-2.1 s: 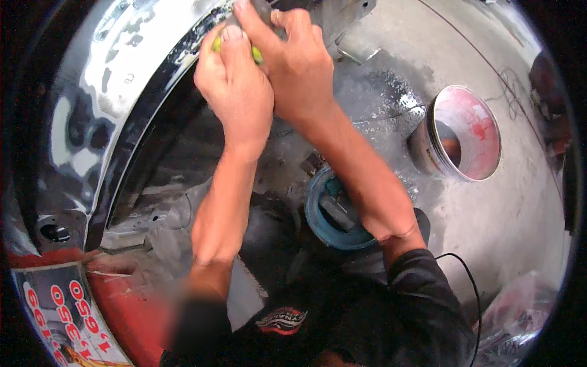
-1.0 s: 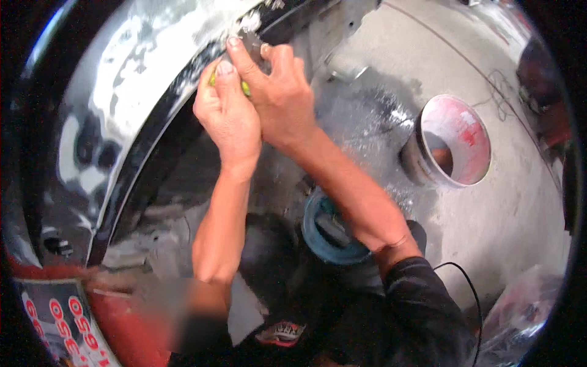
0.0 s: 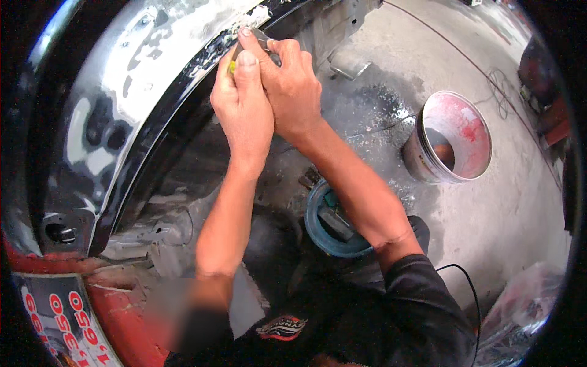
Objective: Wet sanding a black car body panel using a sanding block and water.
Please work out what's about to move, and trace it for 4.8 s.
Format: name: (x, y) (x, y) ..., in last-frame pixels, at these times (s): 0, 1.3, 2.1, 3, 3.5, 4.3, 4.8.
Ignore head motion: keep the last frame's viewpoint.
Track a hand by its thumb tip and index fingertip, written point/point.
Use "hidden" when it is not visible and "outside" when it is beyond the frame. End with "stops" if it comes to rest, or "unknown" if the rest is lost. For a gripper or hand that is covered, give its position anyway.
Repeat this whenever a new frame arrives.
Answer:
yellow sanding block wrapped in sandpaper: (253, 53) (244, 42) (256, 36) (340, 93) (273, 89) (206, 95) (205, 99)
left hand: (241, 51)/(253, 46) (226, 37)/(244, 49) (238, 28)/(254, 44) (314, 39)/outside (285, 111)/(269, 90) (198, 113)/(208, 97) (199, 110)/(209, 95)
right hand: (250, 70)/(239, 35) (242, 62)/(234, 30) (252, 49)/(246, 16) (337, 101)/(339, 87) (275, 105)/(269, 65) (211, 109)/(197, 74) (210, 112)/(199, 76)

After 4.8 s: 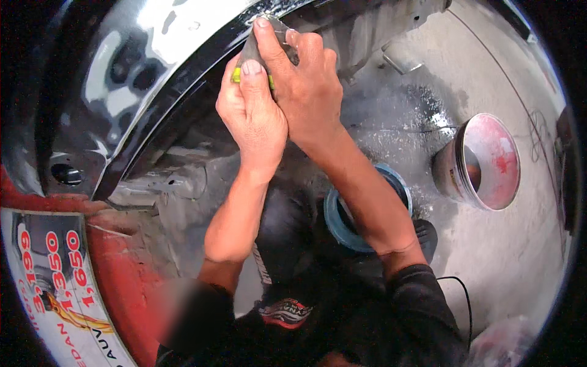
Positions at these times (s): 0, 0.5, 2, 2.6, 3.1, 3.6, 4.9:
yellow sanding block wrapped in sandpaper: (259, 55) (260, 48) (313, 21) (312, 13) (319, 2) outside (298, 26)
left hand: (250, 65)/(263, 52) (252, 62)/(266, 55) (308, 17)/(320, 21) (305, 6)/(321, 16) (314, 3)/(327, 4) outside/(325, 10) (287, 22)/(303, 20)
right hand: (261, 70)/(258, 29) (264, 66)/(259, 26) (317, 28)/outside (315, 20)/outside (320, 17)/outside (319, 12)/outside (295, 35)/outside

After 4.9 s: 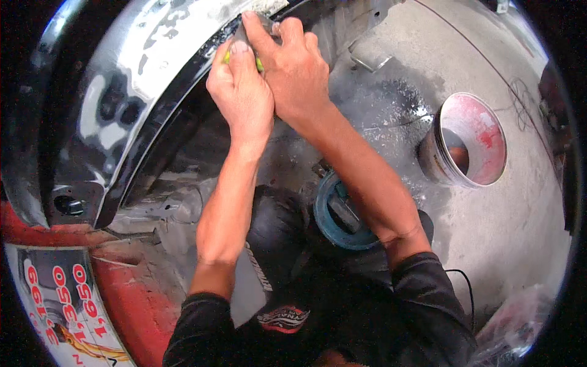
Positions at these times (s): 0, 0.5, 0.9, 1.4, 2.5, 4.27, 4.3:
yellow sanding block wrapped in sandpaper: (249, 44) (243, 48) (241, 52) (237, 36) (238, 32) (366, 182) (363, 182)
left hand: (238, 43)/(254, 37) (232, 44)/(247, 40) (230, 51)/(243, 46) (229, 38)/(243, 39) (226, 40)/(236, 34) (351, 181)/(352, 161) (352, 180)/(354, 159)
right hand: (249, 52)/(247, 17) (245, 56)/(243, 21) (244, 62)/(238, 27) (246, 51)/(244, 14) (243, 49)/(238, 13) (368, 189)/(367, 177) (367, 189)/(366, 178)

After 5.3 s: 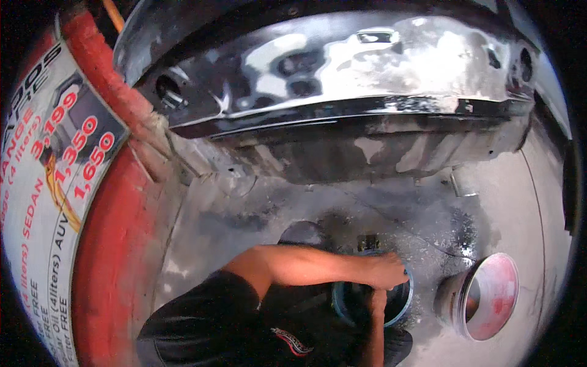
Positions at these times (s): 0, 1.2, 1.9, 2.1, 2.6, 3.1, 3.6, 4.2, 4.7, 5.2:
yellow sanding block wrapped in sandpaper: hidden (368, 281) (370, 282) (371, 286) (369, 287) (367, 289) (389, 296) (332, 91) (319, 95) (319, 85)
left hand: (385, 285)/(397, 278) (347, 286)/(348, 280) (362, 279)/(362, 275) (360, 287)/(358, 286) (360, 291)/(363, 288) (360, 281)/(361, 278) (386, 137)/(414, 127) unknown
right hand: (371, 285)/(373, 279) (368, 283)/(367, 284) (370, 286)/(374, 284) (370, 289)/(374, 288) (371, 293)/(372, 296) (370, 294)/(369, 298) (378, 298)/(388, 294) (310, 110)/(359, 76) (313, 102)/(336, 83) (312, 87)/(336, 77)

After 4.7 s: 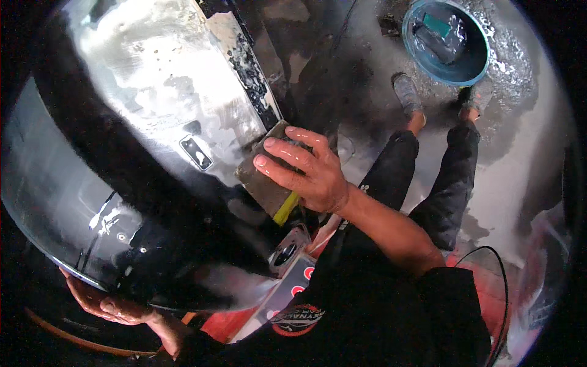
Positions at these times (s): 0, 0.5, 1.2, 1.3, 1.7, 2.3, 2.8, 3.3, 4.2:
yellow sanding block wrapped in sandpaper: (275, 174) (264, 175) (254, 165) (258, 169) (256, 167) (260, 162) (253, 161) (252, 162) (234, 129)
left hand: (98, 307)/(63, 275) (101, 314)/(65, 283) (100, 316)/(62, 289) (105, 320)/(64, 294) (97, 319)/(62, 285) (93, 315)/(60, 285) (94, 313)/(60, 283) (102, 320)/(61, 288) (96, 315)/(62, 286)
right hand: (282, 174)/(257, 164) (265, 173)/(251, 165) (255, 160)/(241, 150) (258, 164)/(243, 154) (257, 166)/(242, 154) (260, 159)/(241, 144) (256, 163)/(237, 148) (256, 168)/(238, 155) (238, 122)/(213, 103)

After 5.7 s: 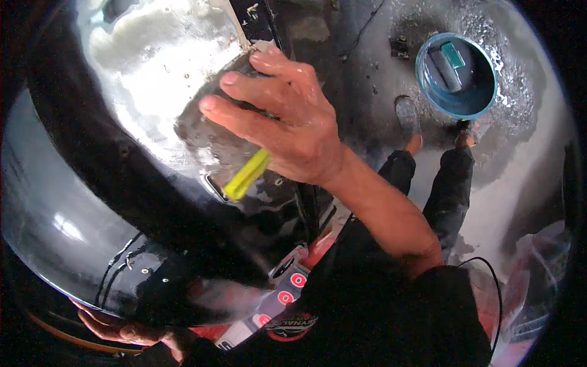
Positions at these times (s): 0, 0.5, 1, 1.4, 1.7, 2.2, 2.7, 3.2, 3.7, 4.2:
yellow sanding block wrapped in sandpaper: (231, 130) (233, 141) (241, 139) (241, 134) (239, 136) (226, 136) (219, 127) (347, 71) (263, 160) (259, 146)
right hand: (241, 137)/(215, 115) (246, 142)/(220, 119) (248, 143)/(224, 119) (247, 134)/(223, 111) (245, 135)/(220, 111) (234, 144)/(209, 122) (223, 127)/(198, 98) (324, 74)/(317, 37) (259, 163)/(236, 147) (254, 149)/(228, 134)

